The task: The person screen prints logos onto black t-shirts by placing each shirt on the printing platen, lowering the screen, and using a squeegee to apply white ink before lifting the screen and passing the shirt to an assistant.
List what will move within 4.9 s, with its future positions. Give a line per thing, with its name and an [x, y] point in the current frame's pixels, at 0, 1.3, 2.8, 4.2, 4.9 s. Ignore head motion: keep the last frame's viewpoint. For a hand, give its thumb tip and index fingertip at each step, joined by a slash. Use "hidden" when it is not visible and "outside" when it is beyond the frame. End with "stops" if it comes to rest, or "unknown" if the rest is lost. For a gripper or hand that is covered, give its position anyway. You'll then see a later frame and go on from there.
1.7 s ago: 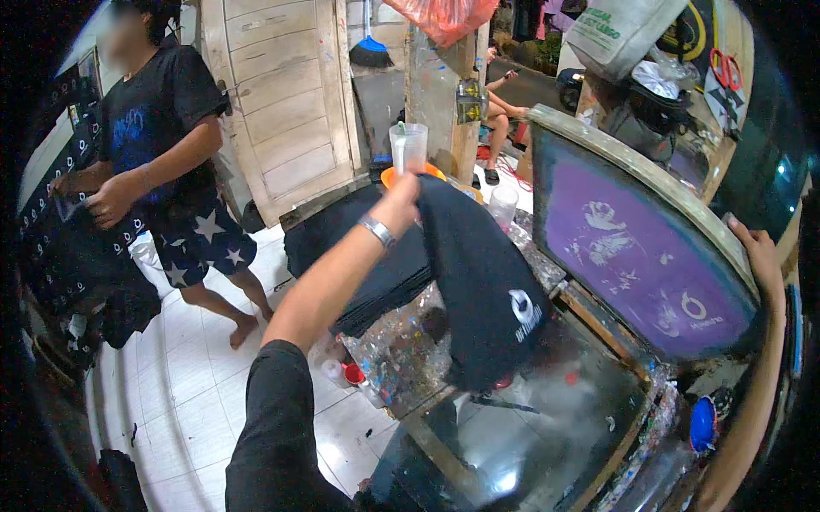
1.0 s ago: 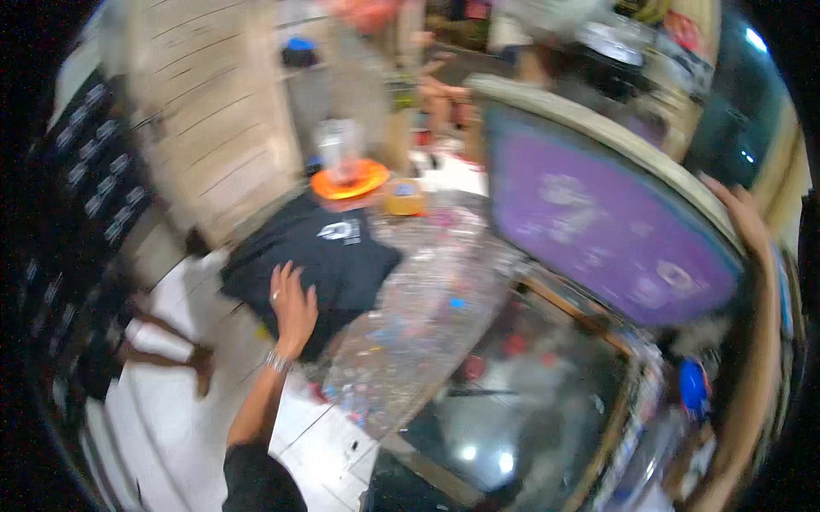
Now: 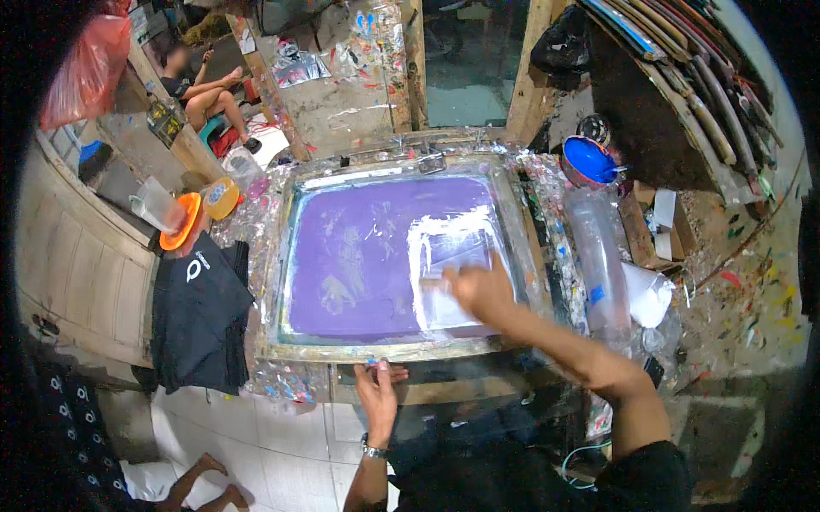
purple printing screen in wooden frame: [391, 259] [360, 98] [367, 72] [370, 80] [396, 95]
black fabric piece: hidden hidden hidden [197, 302] [402, 302]
left hand: [382, 360]/[378, 361] [317, 309]/[286, 300] [265, 277]/[241, 272] [182, 288]/[187, 282] [467, 306]/[458, 277]
right hand: [450, 283]/[449, 271] [400, 6]/[456, 10] outside outside outside

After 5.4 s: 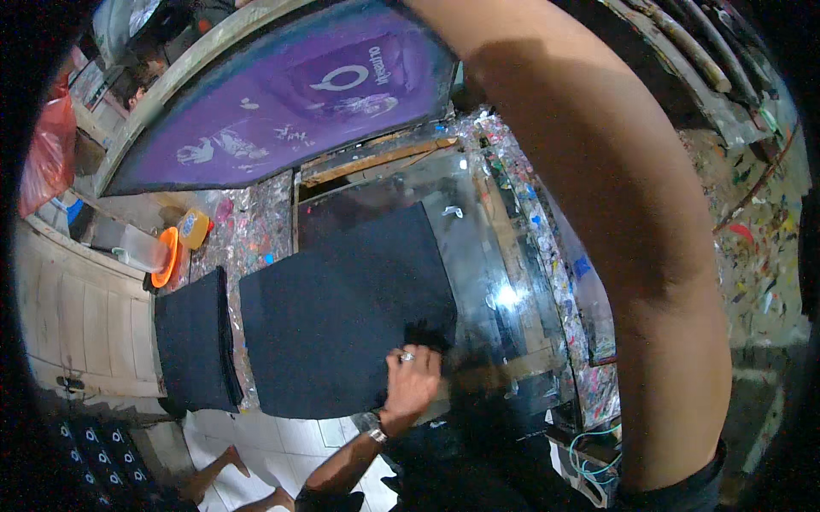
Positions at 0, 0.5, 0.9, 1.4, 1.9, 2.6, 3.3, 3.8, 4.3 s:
purple printing screen in wooden frame: [288, 109] [281, 98] [281, 94] [282, 103] [272, 171] [354, 265] [354, 261] [358, 261] [283, 231]
small wooden squeegee: hidden hidden hidden hidden [294, 86] [416, 252] [433, 307] [433, 328] [339, 167]
black fabric piece: [348, 320] [363, 318] [368, 320] [347, 344] [306, 388] stops
left hand: [433, 372]/[430, 356] [433, 336]/[415, 297] [449, 338]/[432, 298] unknown
right hand: outside outside outside outside [272, 103]/[339, 74] [413, 263]/[422, 249] [435, 313]/[438, 294] [444, 339]/[440, 325] [327, 201]/[382, 146]

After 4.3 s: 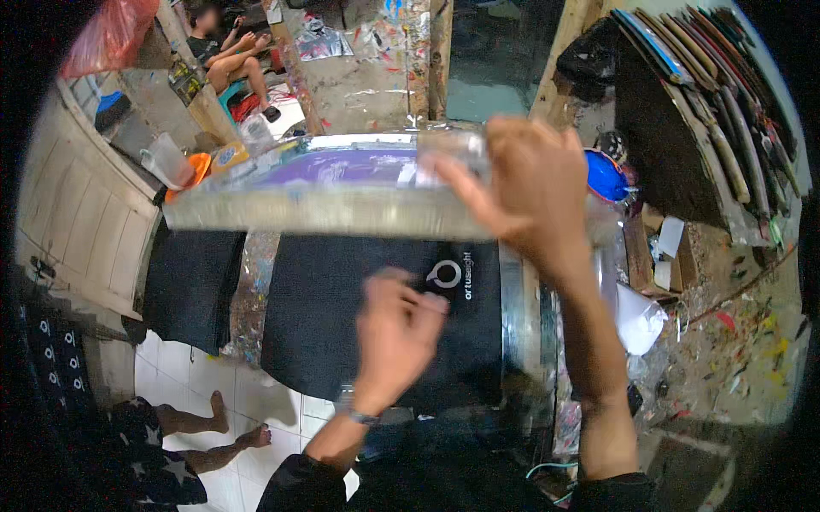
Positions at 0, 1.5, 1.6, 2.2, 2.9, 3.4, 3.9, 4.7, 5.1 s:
purple printing screen in wooden frame: [378, 186] [390, 65] [394, 64] [396, 63] [402, 66] [390, 226] [392, 239] stops
small wooden squeegee: [455, 151] hidden hidden hidden outside [449, 252] [463, 280] [449, 280] [450, 218]
black fabric piece: [382, 317] [346, 330] [340, 330] [202, 263] [193, 267] stops
black fabric piece: hidden hidden hidden [371, 308] [387, 307] [393, 367] stops
left hand: [423, 298]/[405, 285] [312, 278]/[317, 277] [308, 266]/[314, 264] [120, 242]/[113, 243] [465, 363]/[466, 322] [344, 302]/[336, 288] [367, 341]/[362, 346] [363, 346]/[358, 350] [360, 343]/[357, 345]
right hand: [436, 175]/[495, 150] outside outside outside outside [442, 255]/[471, 231] [458, 289]/[462, 266] [456, 287]/[455, 273] [445, 244]/[460, 227]

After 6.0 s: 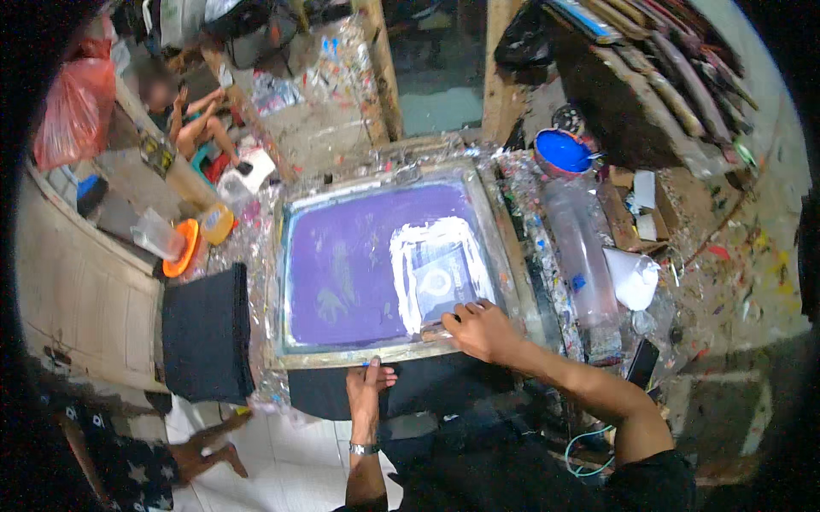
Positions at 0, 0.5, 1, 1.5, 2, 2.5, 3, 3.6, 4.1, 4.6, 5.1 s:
purple printing screen in wooden frame: [384, 266] [364, 237] [357, 183] [344, 151] [338, 112] [339, 100] [328, 116] [352, 115] [376, 257] [374, 266] [380, 271]
small wooden squeegee: [448, 330] [415, 184] hidden hidden hidden hidden hidden [362, 14] [439, 288] [430, 251] [435, 260]
black fabric piece: [404, 387] [404, 387] [399, 334] [412, 344] [383, 345] [282, 309] [206, 318] stops
black fabric piece: hidden hidden hidden hidden hidden [337, 397] [337, 397] [397, 327] [401, 380] stops
left hand: [374, 359]/[379, 364] [388, 297]/[373, 287] [468, 334]/[464, 326] [445, 346]/[432, 347] [324, 339]/[326, 341] [162, 286]/[169, 281] [350, 332]/[335, 306] [467, 332]/[453, 296] [375, 345]/[370, 337] [393, 361]/[386, 359] [395, 369]/[391, 369]
right hand: [454, 334]/[457, 323] [399, 201]/[439, 167] [365, 132]/[404, 114] [370, 65]/[419, 54] [389, 5]/[426, 4] outside [353, 6]/[396, 3] [366, 25]/[405, 22] [436, 295]/[446, 272] [436, 259]/[436, 250] [448, 266]/[446, 256]

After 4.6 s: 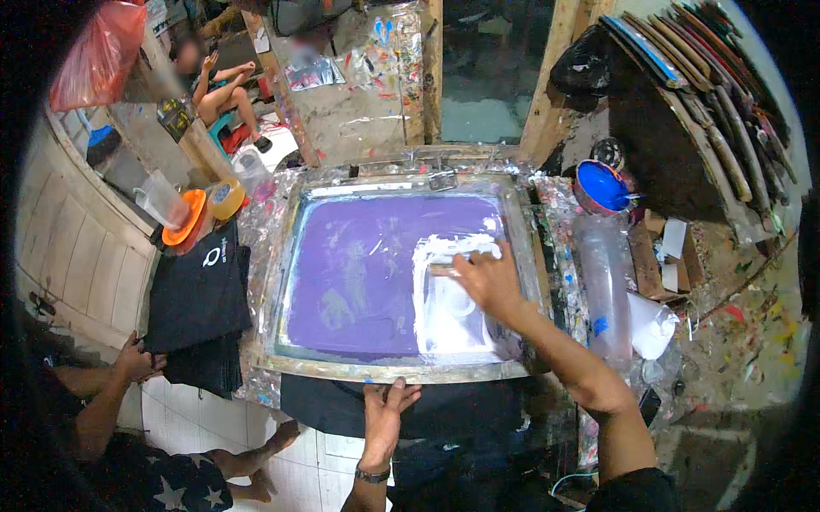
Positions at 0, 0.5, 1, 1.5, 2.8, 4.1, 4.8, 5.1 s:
purple printing screen in wooden frame: [395, 275] [398, 279] [400, 277] [405, 278] [401, 277] [363, 117] [392, 80] [368, 97]
small wooden squeegee: [457, 269] [461, 279] [461, 310] [471, 334] [459, 286] hidden hidden hidden
black fabric piece: [407, 407] [407, 407] [407, 407] [407, 407] [407, 407] [401, 338] [226, 250] [188, 319]
left hand: [400, 380]/[391, 375] [399, 388]/[394, 385] [400, 384]/[399, 388] [400, 385]/[399, 388] [397, 384]/[400, 390] [296, 339]/[291, 337] [138, 244]/[142, 235] [137, 378]/[134, 379]
right hand: [463, 279]/[464, 269] [472, 287]/[473, 276] [471, 308]/[470, 299] [479, 331]/[480, 322] [465, 293]/[464, 284] outside/[484, 10] outside outside/[480, 1]

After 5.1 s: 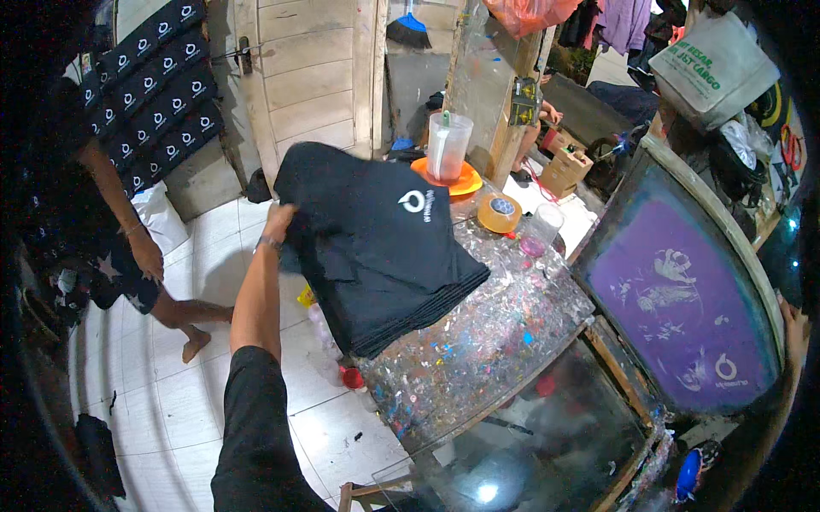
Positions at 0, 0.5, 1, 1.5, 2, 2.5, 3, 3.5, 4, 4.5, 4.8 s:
purple printing screen in wooden frame: [679, 288] [680, 293] [703, 312] [698, 304] [698, 289] [699, 294] [695, 307] [711, 342] [719, 362] [711, 342] [708, 335]
black fabric piece: [374, 237] [405, 260] [405, 260] [405, 260] [405, 260] [405, 260] hidden hidden hidden hidden hidden
bunch of black fabric pieces: hidden hidden hidden hidden [407, 269] [406, 255] [392, 241] [479, 354] [560, 475] [530, 465] [528, 467]
left hand: [281, 211]/[277, 207] [458, 378]/[461, 351] [483, 400]/[478, 371] [492, 399]/[486, 372] [452, 305]/[444, 289] [448, 300]/[446, 289] [409, 210]/[409, 221] [501, 396]/[508, 385] [574, 504]/[591, 482] [492, 481]/[514, 452] [495, 479]/[519, 449]
right hand: [779, 297]/[776, 301] [771, 291]/[771, 315] [780, 284]/[781, 294] [785, 278]/[779, 272] [791, 291]/[796, 289] [791, 295]/[789, 303] [787, 307]/[787, 305] [783, 298]/[786, 282] [786, 315]/[787, 304] [785, 294]/[783, 285] [784, 287]/[788, 276]

